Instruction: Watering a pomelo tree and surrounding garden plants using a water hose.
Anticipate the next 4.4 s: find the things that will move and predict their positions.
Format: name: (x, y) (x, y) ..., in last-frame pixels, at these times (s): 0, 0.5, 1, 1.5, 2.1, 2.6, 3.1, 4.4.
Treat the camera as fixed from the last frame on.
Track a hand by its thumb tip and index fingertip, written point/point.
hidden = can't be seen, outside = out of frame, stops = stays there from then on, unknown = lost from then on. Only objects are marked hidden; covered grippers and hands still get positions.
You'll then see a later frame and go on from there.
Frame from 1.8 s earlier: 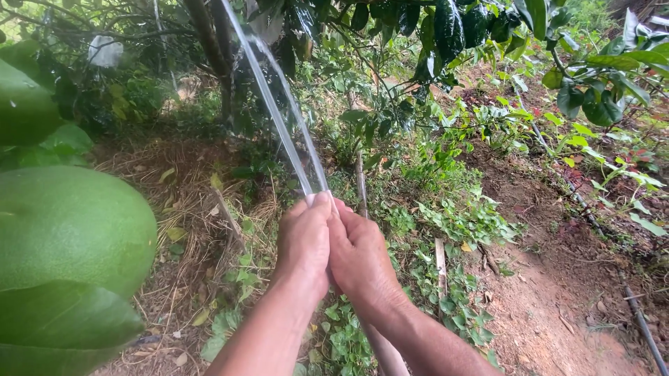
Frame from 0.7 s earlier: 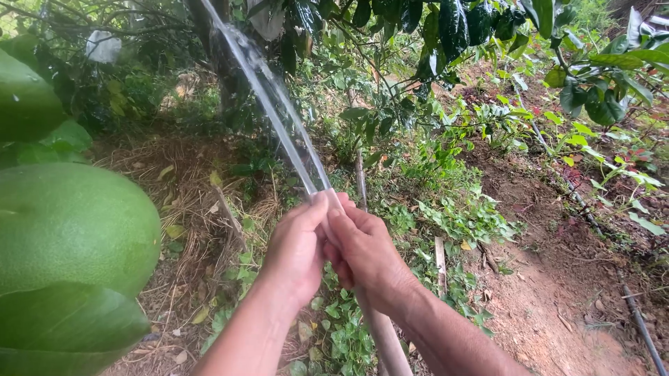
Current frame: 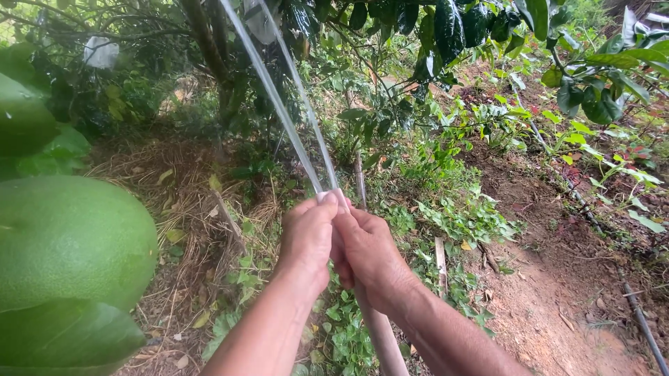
pale pink water hose: (338, 202) (335, 220) (335, 230) (313, 234) (330, 254) (332, 247) (340, 215) (329, 231)
left hand: (332, 198)/(349, 205) (324, 213)/(350, 216) (327, 227)/(346, 229) (307, 231)/(326, 231) (323, 250)/(343, 252) (323, 247)/(344, 250) (331, 213)/(354, 216) (325, 226)/(349, 231)
right hand: (335, 212)/(323, 235) (333, 227)/(330, 256) (320, 239)/(315, 269) (306, 242)/(302, 272) (321, 262)/(316, 294) (324, 260)/(320, 292) (331, 236)/(326, 265) (320, 262)/(316, 292)

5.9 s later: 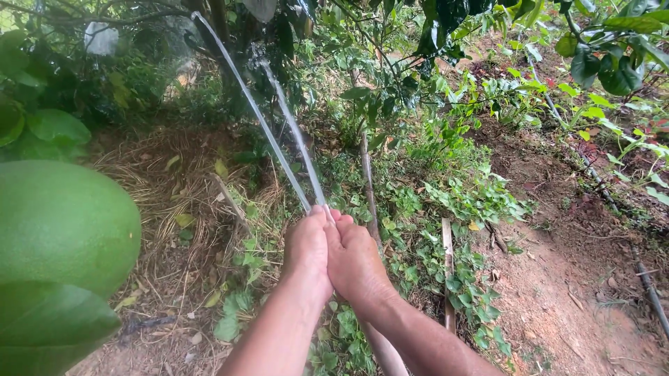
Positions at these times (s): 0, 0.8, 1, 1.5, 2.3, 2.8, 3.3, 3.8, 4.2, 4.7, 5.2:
pale pink water hose: (328, 216) (342, 221) (349, 215) (348, 215) (344, 203) (414, 197) (368, 198) (340, 219) (340, 233) (352, 241) (365, 243)
left hand: (317, 209)/(343, 214) (333, 218)/(355, 222) (339, 211)/(365, 215) (338, 210)/(364, 218) (333, 193)/(363, 206) (407, 189)/(431, 206) (359, 191)/(381, 201) (330, 214)/(355, 221) (332, 228)/(355, 233) (348, 238)/(373, 244) (363, 240)/(388, 248)
right hand: (314, 231)/(309, 260) (333, 240)/(328, 269) (339, 240)/(334, 269) (338, 244)/(334, 273) (332, 243)/(327, 272) (377, 240)/(370, 268) (344, 235)/(338, 263) (326, 245)/(319, 272) (331, 249)/(321, 276) (344, 268)/(333, 294) (357, 271)/(344, 296)

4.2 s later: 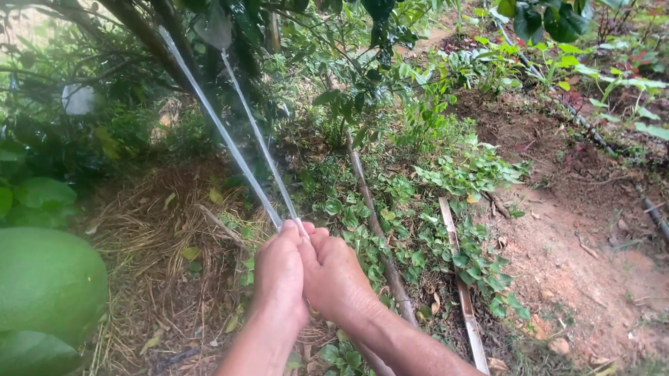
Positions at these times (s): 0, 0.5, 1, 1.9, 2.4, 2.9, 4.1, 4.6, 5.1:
pale pink water hose: (301, 230) (311, 235) (324, 234) (320, 228) (328, 229) (376, 212) (284, 287) (313, 220) (310, 237)
left hand: (290, 226)/(315, 227) (301, 232)/(329, 233) (316, 231)/(343, 233) (307, 222)/(333, 232) (315, 222)/(340, 230) (369, 202)/(395, 222) (268, 272)/(300, 274) (303, 216)/(323, 216) (303, 233)/(325, 234)
right hand: (297, 247)/(292, 274) (313, 262)/(306, 289) (326, 262)/(318, 289) (314, 254)/(304, 279) (322, 259)/(313, 283) (355, 256)/(345, 280) (293, 310)/(289, 334) (317, 256)/(311, 280) (315, 276)/(309, 300)

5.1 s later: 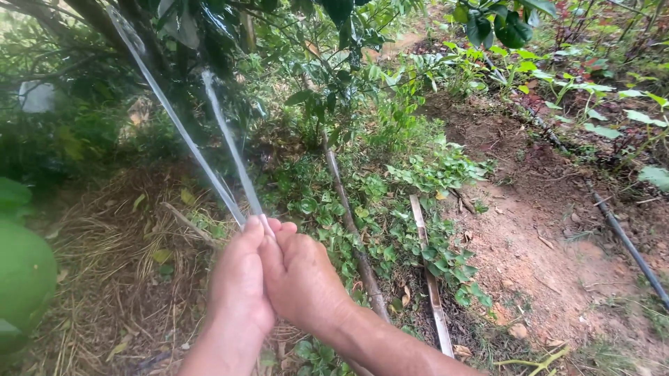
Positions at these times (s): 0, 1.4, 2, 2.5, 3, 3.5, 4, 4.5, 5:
pale pink water hose: (266, 227) (255, 284) (268, 244) (288, 241) (284, 236) (367, 180) (331, 181) (262, 236) (264, 214)
left hand: (255, 222)/(277, 223) (239, 284)/(268, 281) (254, 242)/(284, 251) (276, 236)/(301, 246) (272, 233)/(300, 241) (358, 170)/(378, 189) (326, 178)/(343, 188) (255, 217)/(282, 226) (263, 205)/(293, 219)
right hand: (272, 265)/(266, 288) (261, 321)/(258, 342) (271, 313)/(269, 335) (283, 311)/(280, 333) (275, 299)/(273, 319) (328, 229)/(319, 249) (291, 223)/(285, 243) (252, 264)/(246, 283) (257, 245)/(251, 265)

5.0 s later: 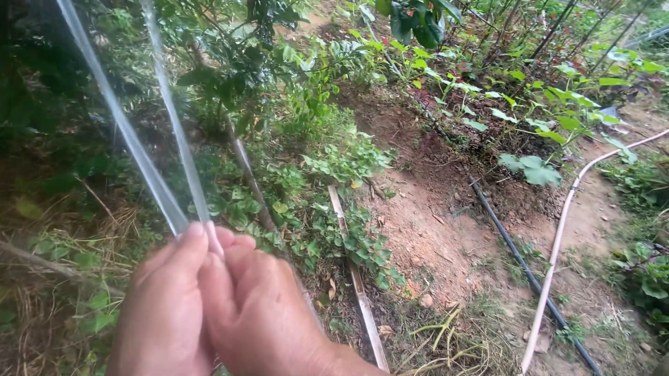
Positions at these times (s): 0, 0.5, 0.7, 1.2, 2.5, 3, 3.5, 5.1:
pale pink water hose: (213, 240) (209, 235) (211, 238) (232, 231) (235, 310) (240, 302) (249, 264) (288, 235)
left hand: (211, 229)/(254, 241) (212, 216)/(254, 232) (206, 221)/(246, 236) (227, 221)/(259, 239) (217, 289)/(250, 305) (223, 281)/(258, 296) (227, 248)/(257, 267) (270, 200)/(276, 228)
right hand: (210, 285)/(201, 311) (209, 274)/(200, 300) (197, 269)/(188, 296) (220, 254)/(207, 276) (241, 337)/(225, 362) (244, 328)/(229, 357) (241, 287)/(226, 309) (306, 253)/(291, 264)

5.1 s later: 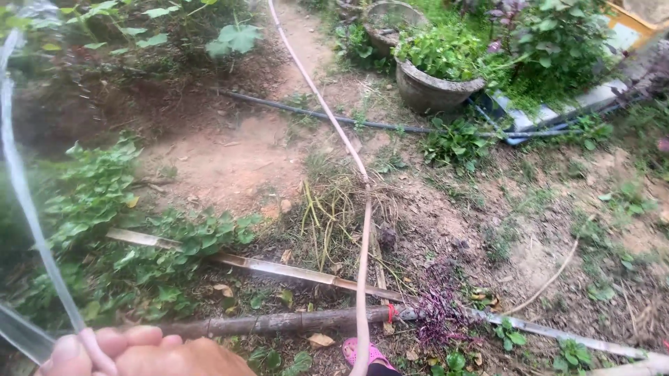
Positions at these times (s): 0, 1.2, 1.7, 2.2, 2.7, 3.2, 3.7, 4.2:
pale pink water hose: (97, 352) (68, 337) outside outside outside outside outside outside
left hand: (38, 348)/(96, 349) (28, 343)/(115, 318) outside outside outside outside outside outside

